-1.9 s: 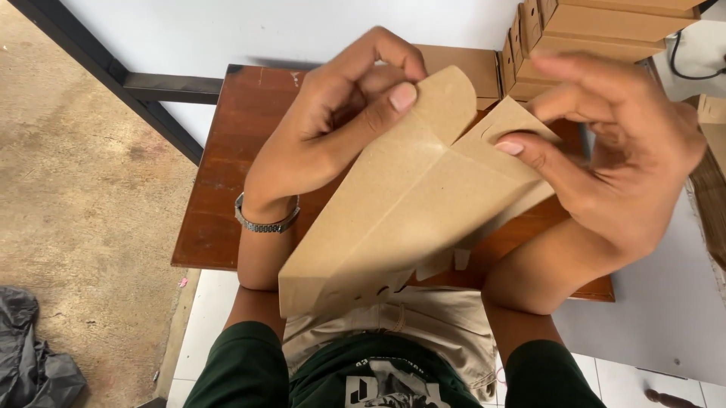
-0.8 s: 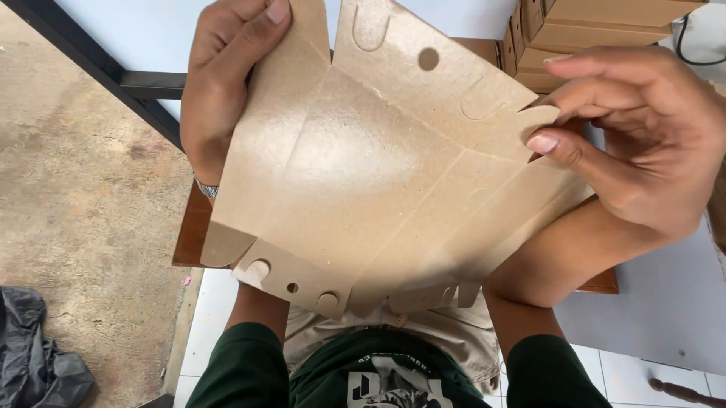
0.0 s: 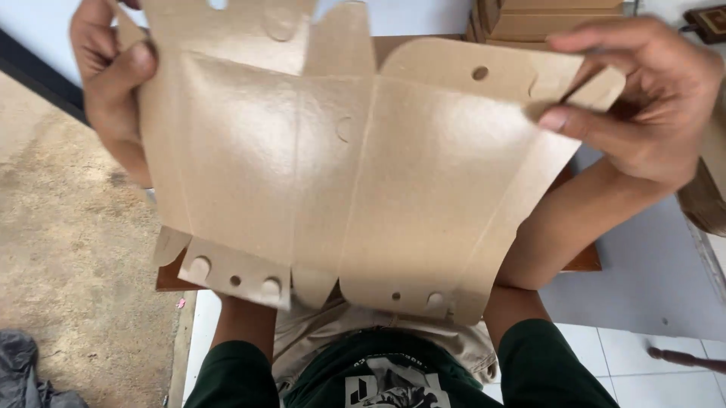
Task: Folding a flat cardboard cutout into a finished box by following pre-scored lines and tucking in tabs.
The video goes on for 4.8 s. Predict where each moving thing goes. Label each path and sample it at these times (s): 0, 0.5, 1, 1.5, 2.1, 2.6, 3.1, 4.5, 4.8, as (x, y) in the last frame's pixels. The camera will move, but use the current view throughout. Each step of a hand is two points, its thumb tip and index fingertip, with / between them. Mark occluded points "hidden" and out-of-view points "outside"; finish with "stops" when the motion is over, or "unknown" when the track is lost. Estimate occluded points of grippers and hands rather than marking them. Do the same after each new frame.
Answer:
flat brown cardboard box cutout: (352, 170) (467, 179) (392, 76) (457, 51) (443, 21) (450, 7) (498, 48) (403, 174) (381, 153)
left hand: (158, 52)/(147, 16) (312, 106)/outside (319, 11)/(291, 30) (387, 34)/(370, 32) (382, 61)/(420, 54) (397, 42)/(393, 39) (403, 89)/(389, 42) (353, 114)/(349, 124) (283, 68)/(260, 103)
right hand: (533, 110)/(558, 35) (536, 45)/outside outside outside (320, 218)/(339, 183) (437, 130)/(491, 93) outside (510, 89)/(505, 43) (491, 115)/(499, 70)

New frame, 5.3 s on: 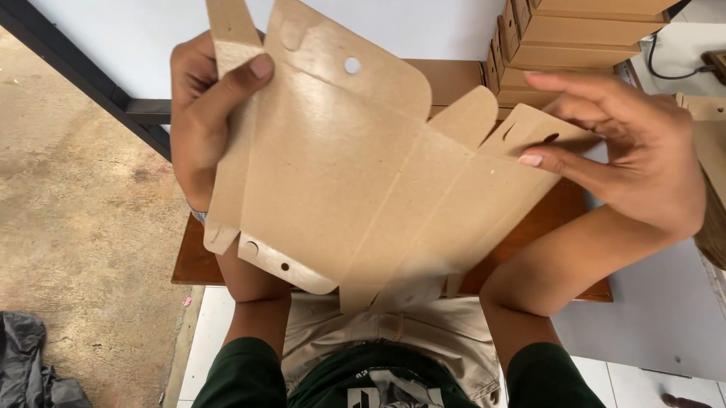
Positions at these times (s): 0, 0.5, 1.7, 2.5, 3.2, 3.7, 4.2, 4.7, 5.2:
flat brown cardboard box cutout: (380, 176) (390, 166) (393, 241) (353, 204) (343, 200) (337, 189) stops
left hand: (271, 63)/(265, 82) (214, 34)/(220, 43) (376, 173)/(372, 145) (410, 179)/(406, 150) (408, 208)/(407, 160) (398, 204)/(408, 167) (403, 184)/(406, 161) (402, 184)/(406, 163) (397, 196)/(406, 163)
right hand: (523, 156)/(537, 79) (584, 139)/(611, 66) (433, 148)/(430, 143) (436, 142)/(430, 147) (409, 184)/(405, 173) (416, 167)/(416, 166) (424, 155)/(427, 154) (421, 157)/(426, 157) (419, 167)/(426, 166)

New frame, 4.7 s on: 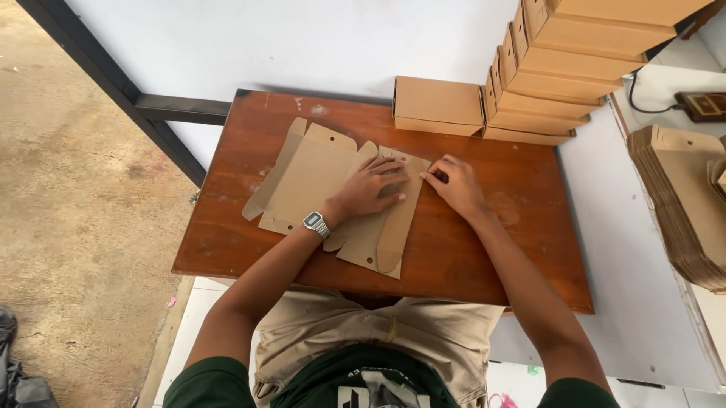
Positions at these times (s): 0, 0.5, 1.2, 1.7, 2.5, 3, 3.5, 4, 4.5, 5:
left hand: (405, 198)/(410, 178) (400, 209)/(410, 178) (399, 210)/(410, 177) (400, 211)/(409, 177) (400, 215)/(404, 172) stops
right hand: (424, 174)/(429, 174) (422, 183)/(428, 182) (419, 197)/(424, 196) (416, 202)/(422, 202) (411, 203)/(419, 204) (411, 211)/(418, 212) (404, 221)/(416, 222) (404, 231)/(412, 231) (402, 238)/(407, 238) (397, 246)/(405, 244)

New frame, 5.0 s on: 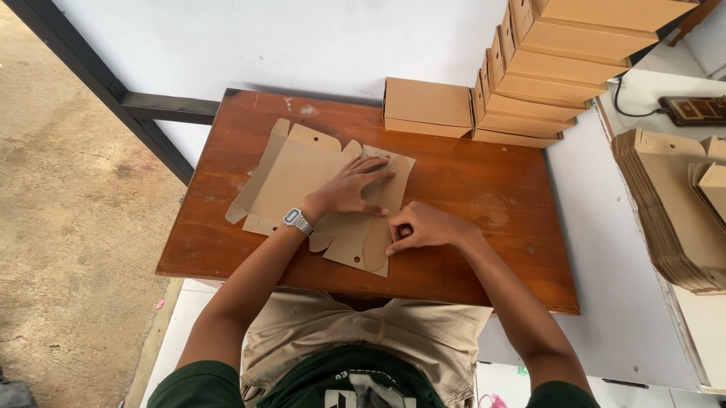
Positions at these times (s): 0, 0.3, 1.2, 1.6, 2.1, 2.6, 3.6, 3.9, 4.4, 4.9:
flat brown cardboard box cutout: (323, 197) (326, 196) (325, 197) (325, 197) (324, 197) (324, 197) (323, 198) (324, 196) (368, 214) (396, 210)
left hand: (389, 218)/(395, 176) (389, 219)/(396, 177) (390, 220)/(398, 177) (390, 220)/(397, 176) (390, 220)/(397, 175) (390, 219)/(396, 176) (385, 207)/(393, 168) (347, 186)/(355, 142) (368, 210)/(369, 169) (392, 214)/(385, 168)
right hand: (389, 249)/(397, 247) (405, 194)/(407, 191) (411, 186)/(413, 185) (404, 200)/(409, 200) (399, 216)/(404, 215) (393, 234)/(398, 234) (385, 249)/(396, 242) (407, 190)/(421, 204) (447, 163)/(450, 201) (461, 165)/(469, 189)

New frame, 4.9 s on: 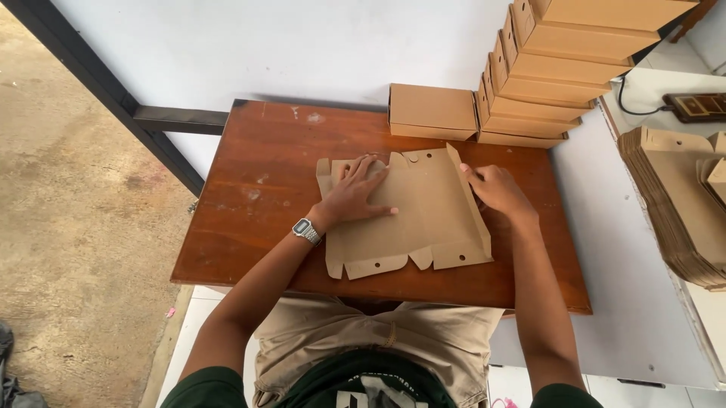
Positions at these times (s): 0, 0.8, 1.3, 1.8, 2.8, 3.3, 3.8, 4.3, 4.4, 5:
flat brown cardboard box cutout: (402, 212) (398, 213) (399, 214) (400, 213) (391, 216) (383, 226) (376, 216) (374, 209) (368, 198) (367, 195)
left hand: (398, 216)/(389, 171) (396, 213)/(401, 176) (396, 212)/(401, 178) (395, 212)/(400, 178) (400, 209)/(407, 189) (400, 179)/(406, 183) (392, 192)/(378, 165) (391, 219)/(395, 182) (389, 215)/(399, 190) (400, 204)/(404, 181)
right hand: (465, 167)/(473, 190) (444, 185)/(466, 191) (440, 189)/(464, 189) (443, 183)/(464, 186) (429, 184)/(428, 155) (398, 192)/(394, 188) (416, 196)/(415, 192) (418, 188)/(418, 184) (418, 186)/(419, 183) (426, 172)/(431, 172)

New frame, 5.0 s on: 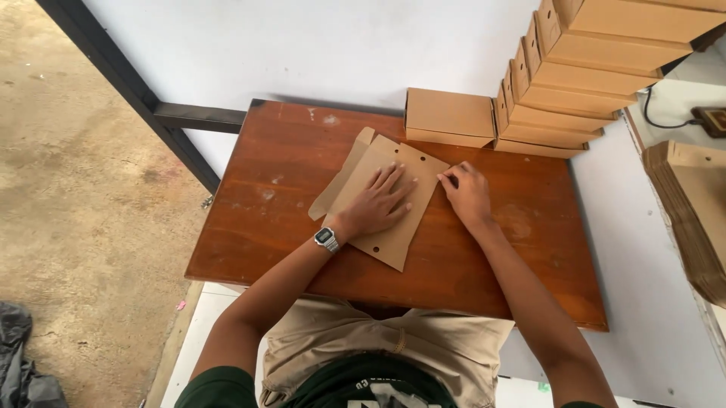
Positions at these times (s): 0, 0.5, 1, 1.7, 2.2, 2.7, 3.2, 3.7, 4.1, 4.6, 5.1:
right hand: (440, 176)/(445, 177) (440, 177)/(446, 177) (436, 185)/(442, 185) (429, 203)/(433, 205) (422, 216)/(429, 216) (417, 222)/(429, 224) (414, 227)/(427, 229) (409, 241)/(420, 240) (409, 244)/(416, 243) (407, 251)/(415, 242) (427, 199)/(431, 196)

